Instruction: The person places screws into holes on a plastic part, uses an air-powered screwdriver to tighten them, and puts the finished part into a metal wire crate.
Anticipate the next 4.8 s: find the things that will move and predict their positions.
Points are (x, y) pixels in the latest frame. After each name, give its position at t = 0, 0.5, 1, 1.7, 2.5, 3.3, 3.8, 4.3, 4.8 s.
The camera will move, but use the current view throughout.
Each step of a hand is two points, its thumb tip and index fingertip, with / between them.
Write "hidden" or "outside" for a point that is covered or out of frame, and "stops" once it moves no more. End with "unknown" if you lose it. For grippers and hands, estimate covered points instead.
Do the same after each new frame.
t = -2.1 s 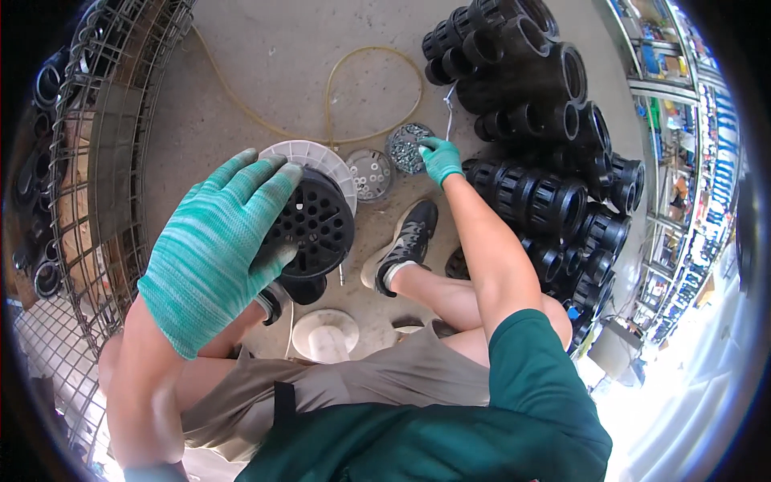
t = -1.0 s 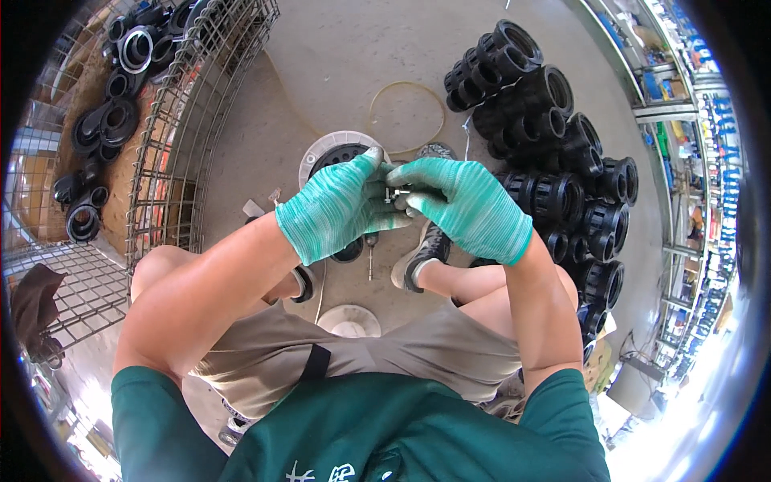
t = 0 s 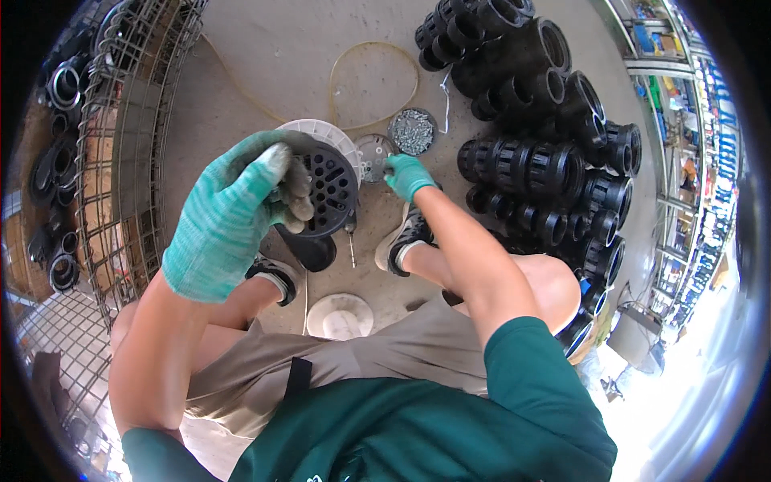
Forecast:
left hand: (285, 145)/(309, 147) (272, 123)/(294, 135) (274, 120)/(292, 133) (278, 132)/(294, 139) (278, 123)/(300, 135) (307, 164)/(345, 175) (288, 150)/(331, 175) (301, 164)/(328, 192) (314, 192)/(344, 213)
right hand: (386, 175)/(386, 163) (363, 169)/(363, 150) (362, 161)/(362, 152) (358, 161)/(361, 155) (364, 150)/(372, 143) (336, 226)/(329, 204) (341, 180)/(338, 161) (334, 165)/(331, 147) (336, 192)/(321, 173)

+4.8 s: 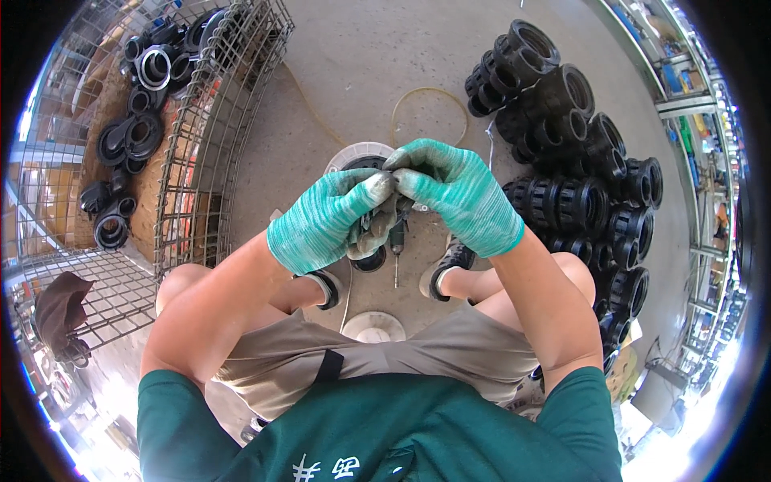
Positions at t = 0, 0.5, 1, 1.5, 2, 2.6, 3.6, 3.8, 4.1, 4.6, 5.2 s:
green pneumatic screwdriver: (396, 237) (396, 237) (396, 237) (396, 237) (396, 237) (396, 237) (524, 98) (586, 123) (512, 104) (492, 88) (482, 99)
silver screw with washer: hidden hidden hidden hidden (385, 176) (350, 129) (360, 167) (373, 176) (369, 182) (367, 165) (363, 169)
left hand: (386, 171)/(402, 200) (375, 158)/(386, 184) (385, 167)/(379, 170) (382, 166)/(384, 175) (378, 177)/(390, 164) (338, 134)/(348, 127) (355, 172)/(350, 165) (367, 178)/(361, 174) (369, 181)/(361, 176) (365, 165)/(357, 164) (364, 170)/(359, 165)
right hand: (400, 178)/(390, 167) (393, 184)/(383, 162) (392, 181)/(380, 170) (392, 181)/(375, 171) (399, 173)/(390, 162) (404, 236)/(410, 225) (515, 102)/(513, 103) (577, 67)/(552, 62) (509, 59)/(497, 57) (500, 55)/(501, 50) (483, 61)/(475, 60)

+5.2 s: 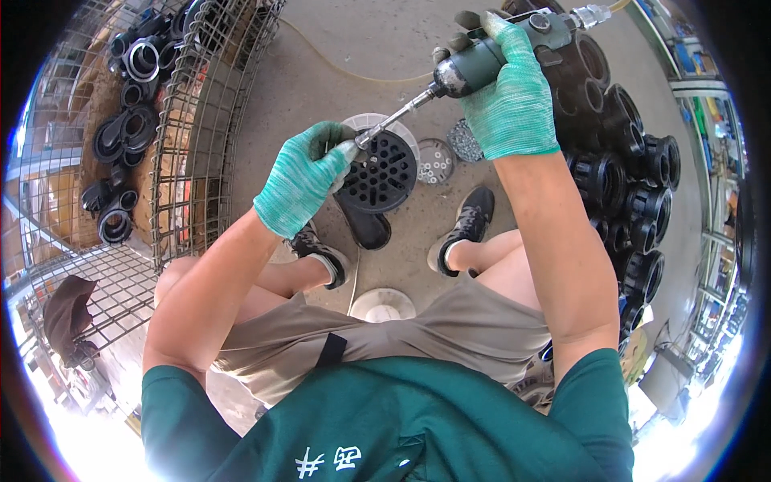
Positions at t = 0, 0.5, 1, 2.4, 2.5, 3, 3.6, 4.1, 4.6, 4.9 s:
green pneumatic screwdriver: (485, 61) (496, 65) (470, 70) (401, 91) (404, 81) (467, 80) (418, 101) (416, 105) (433, 94) (436, 94)
silver screw with washer: (360, 143) (367, 139) (375, 136) hidden hidden hidden hidden hidden hidden hidden
left hand: (361, 145)/(357, 140) (365, 144)/(366, 133) (367, 144)/(364, 129) (365, 148)/(365, 134) (365, 146)/(364, 132) (342, 127)/(367, 111) (371, 123)/(387, 126) (385, 131)/(393, 107) (367, 148)/(391, 126) (370, 152)/(387, 126)
right hand: (486, 22)/(478, 21) (498, 25)/(486, 20) (439, 65)/(450, 40) (354, 123)/(347, 92) (358, 113)/(349, 82) (428, 98)/(430, 80) (398, 138)/(400, 103) (395, 142)/(395, 104) (406, 126)/(412, 100) (405, 125)/(410, 100)

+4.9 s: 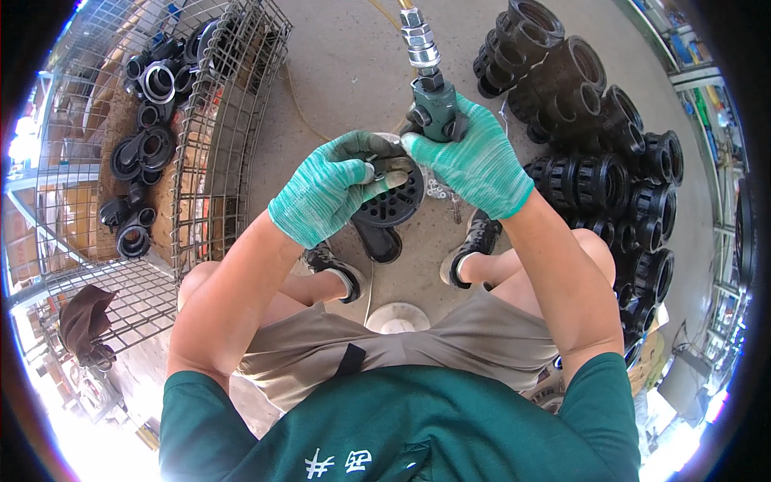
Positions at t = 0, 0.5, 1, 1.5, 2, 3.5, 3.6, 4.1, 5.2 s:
green pneumatic screwdriver: (435, 111) (447, 102) (441, 105) (442, 106) (427, 116) (508, 82) (506, 86) (486, 113) (448, 160)
silver screw with washer: hidden hidden hidden hidden (389, 144) (375, 160) (378, 166) (396, 188) hidden
left hand: (376, 168)/(391, 144) (385, 163)/(396, 146) (381, 158)/(388, 142) (380, 147)/(389, 140) (378, 143)/(390, 144) (374, 162)/(376, 163) (376, 168)/(378, 166) (393, 196)/(390, 181) (407, 198)/(403, 192)
right hand: (406, 142)/(411, 118) (417, 133)/(421, 115) (412, 136)/(420, 117) (413, 137)/(419, 118) (400, 151)/(406, 125) (522, 41)/(506, 37) (518, 42)/(501, 40) (475, 90)/(479, 78) (401, 194)/(401, 150)

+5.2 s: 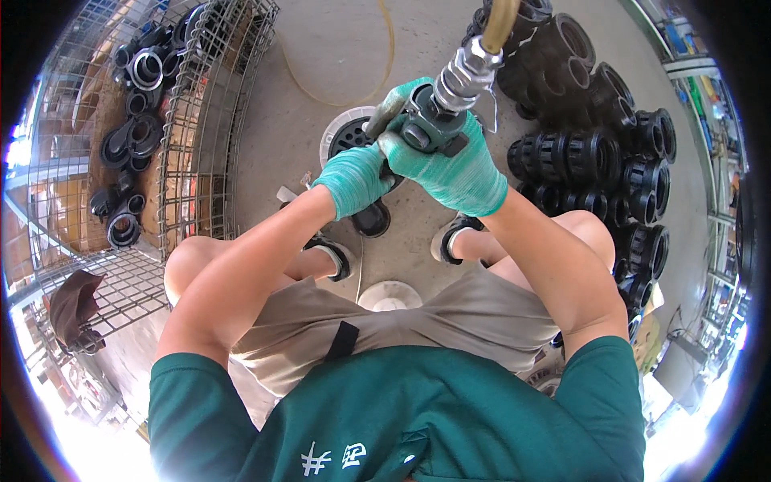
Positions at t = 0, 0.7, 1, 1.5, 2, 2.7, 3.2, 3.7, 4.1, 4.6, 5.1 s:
green pneumatic screwdriver: (431, 118) (432, 121) (461, 114) (494, 91) (507, 58) (535, 58) (524, 71) (524, 73) (522, 75) (531, 82) (488, 91)
silver screw with washer: hidden (393, 163) (391, 166) (388, 165) (376, 166) (379, 152) (370, 159) (369, 146) (368, 151) (395, 159) (387, 160)
left hand: (394, 170)/(391, 165) (389, 171)/(386, 160) (387, 174)/(378, 157) (389, 173)/(377, 160) (378, 172)/(367, 160) (368, 145)/(363, 158) (360, 153)/(363, 153) (355, 147)/(371, 141) (364, 160)/(371, 151) (396, 170)/(396, 156) (381, 169)/(381, 155)
right hand: (385, 153)/(384, 110) (388, 150)/(386, 112) (425, 126)/(424, 96) (468, 83)/(475, 64) (474, 43)/(483, 29) (520, 22)/(525, 17) (520, 32)/(508, 26) (530, 29)/(529, 26) (531, 32)/(534, 28) (535, 49)/(528, 37) (461, 75)/(463, 65)

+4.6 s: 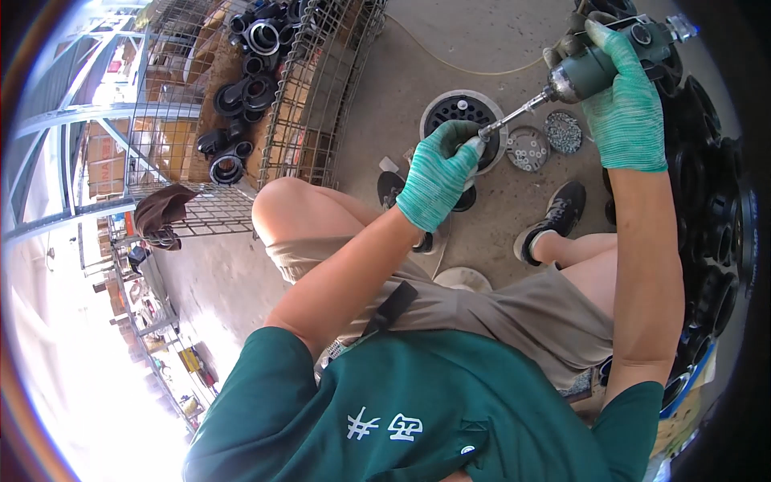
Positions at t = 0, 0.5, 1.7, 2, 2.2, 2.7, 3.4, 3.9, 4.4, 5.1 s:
green pneumatic screwdriver: (596, 66) (555, 71) (496, 92) (496, 107) (484, 123) (519, 55) (489, 106) (513, 81) (508, 78) (496, 87)
left hand: (480, 144)/(482, 133) (472, 149)/(474, 136) (476, 154)/(473, 147) (479, 155)/(475, 152) (485, 155)/(486, 141) (447, 115)/(474, 112) (480, 105)/(487, 95) (456, 89)/(464, 85) (468, 100)/(478, 98) (462, 90)/(474, 88)
right hand: (594, 32)/(589, 23) (528, 54)/(532, 47) (465, 117)/(465, 85) (461, 135)/(460, 101) (459, 147)/(456, 118) (492, 88)/(491, 65) (484, 121)/(479, 96) (498, 99)/(497, 78) (491, 101)/(493, 81) (475, 102)/(477, 80)

